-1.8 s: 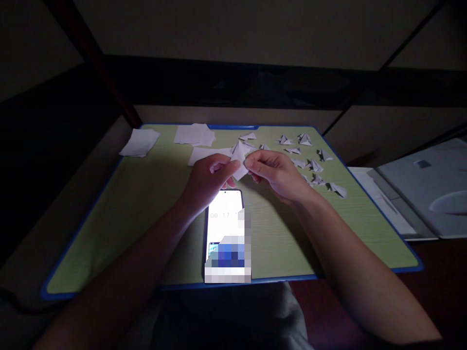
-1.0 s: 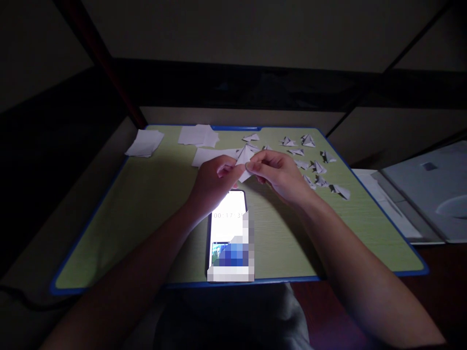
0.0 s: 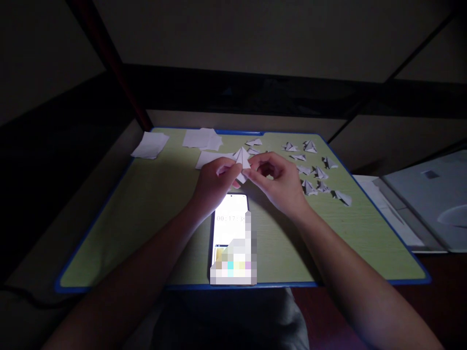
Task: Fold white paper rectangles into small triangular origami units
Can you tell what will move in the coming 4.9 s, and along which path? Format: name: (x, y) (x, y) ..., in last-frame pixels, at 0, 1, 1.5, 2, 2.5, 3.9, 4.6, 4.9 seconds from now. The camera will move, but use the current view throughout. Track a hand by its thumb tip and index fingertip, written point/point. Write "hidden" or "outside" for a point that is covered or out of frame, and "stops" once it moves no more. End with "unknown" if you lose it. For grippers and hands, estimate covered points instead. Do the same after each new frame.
white folded origami paper: (242, 161) (242, 159) (240, 161) (238, 162) (239, 158) (249, 170) (245, 175) (250, 165)
left hand: (242, 166)/(242, 173) (245, 166)/(245, 173) (245, 166)/(244, 172) (245, 166)/(240, 175) (242, 164)/(240, 173) (247, 174)/(244, 182) (240, 168)/(243, 164) (240, 171)/(238, 163)
right hand: (244, 170)/(248, 166) (245, 170)/(246, 162) (245, 171)/(244, 164) (243, 171)/(243, 165) (247, 168)/(246, 163) (252, 165)/(251, 165) (248, 167)/(250, 169) (259, 157)/(260, 157)

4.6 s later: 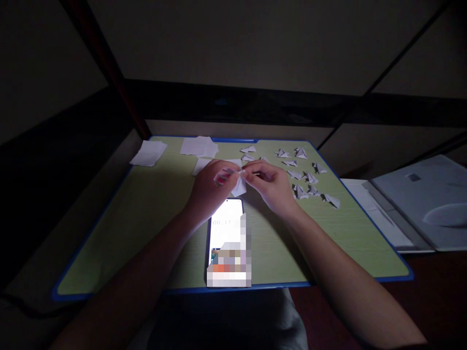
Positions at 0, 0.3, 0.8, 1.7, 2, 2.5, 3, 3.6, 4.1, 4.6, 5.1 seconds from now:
white folded origami paper: (239, 182) (244, 172) (244, 178) (239, 169) (239, 170) (239, 170) (240, 170) stops
left hand: (234, 175)/(237, 172) (235, 178)/(233, 171) (240, 183)/(240, 188) (240, 182)/(239, 184) (240, 182)/(239, 184) (239, 180)/(239, 181) (236, 177)/(233, 181) (235, 175)/(235, 177) stops
right hand: (242, 175)/(244, 176) (251, 165)/(252, 165) (247, 168)/(249, 166) (239, 177)/(245, 182) stops

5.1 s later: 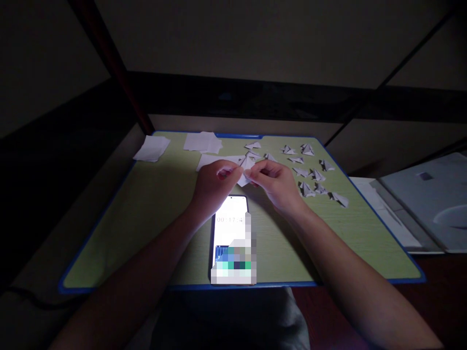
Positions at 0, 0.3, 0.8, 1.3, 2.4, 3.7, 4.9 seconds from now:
white folded origami paper: (245, 169) (245, 169) (245, 166) (255, 159) (251, 163) (253, 164) (248, 170)
left hand: (240, 170)/(241, 174) (239, 169)/(241, 171) (239, 167)/(239, 170) (246, 171)/(242, 170) (245, 173)/(244, 185) (242, 174)/(241, 188) (241, 176)/(241, 189)
right hand: (244, 174)/(250, 175) (244, 171)/(249, 175) (245, 171)/(250, 173) (257, 162)/(260, 165) (247, 170)/(254, 169) (248, 176)/(256, 173) (248, 176)/(253, 177)

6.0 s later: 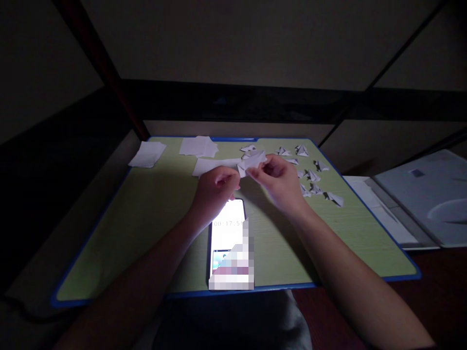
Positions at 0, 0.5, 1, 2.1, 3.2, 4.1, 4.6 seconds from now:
white folded origami paper: (251, 163) (244, 168) (244, 168) (237, 171) (241, 179) stops
left hand: (238, 179)/(240, 183) (244, 180)/(244, 175) (238, 178)/(237, 175) (235, 172)/(233, 175) (240, 180)/(238, 182) stops
right hand: (246, 171)/(256, 173) (241, 180)/(251, 181) (241, 177)/(248, 178) (236, 175)/(241, 181) (243, 170)/(245, 175) stops

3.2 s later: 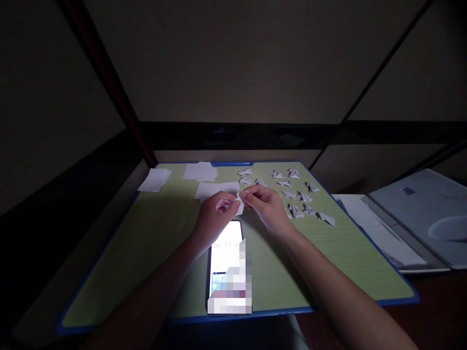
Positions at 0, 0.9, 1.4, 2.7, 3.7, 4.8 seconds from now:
white folded origami paper: (239, 203) (236, 206) (238, 204) (234, 194) stops
right hand: (240, 196)/(243, 199) (240, 196)/(242, 202) (242, 194)/(245, 201) (235, 204)/(239, 196) (238, 200)/(237, 193) (237, 201)/(233, 195)

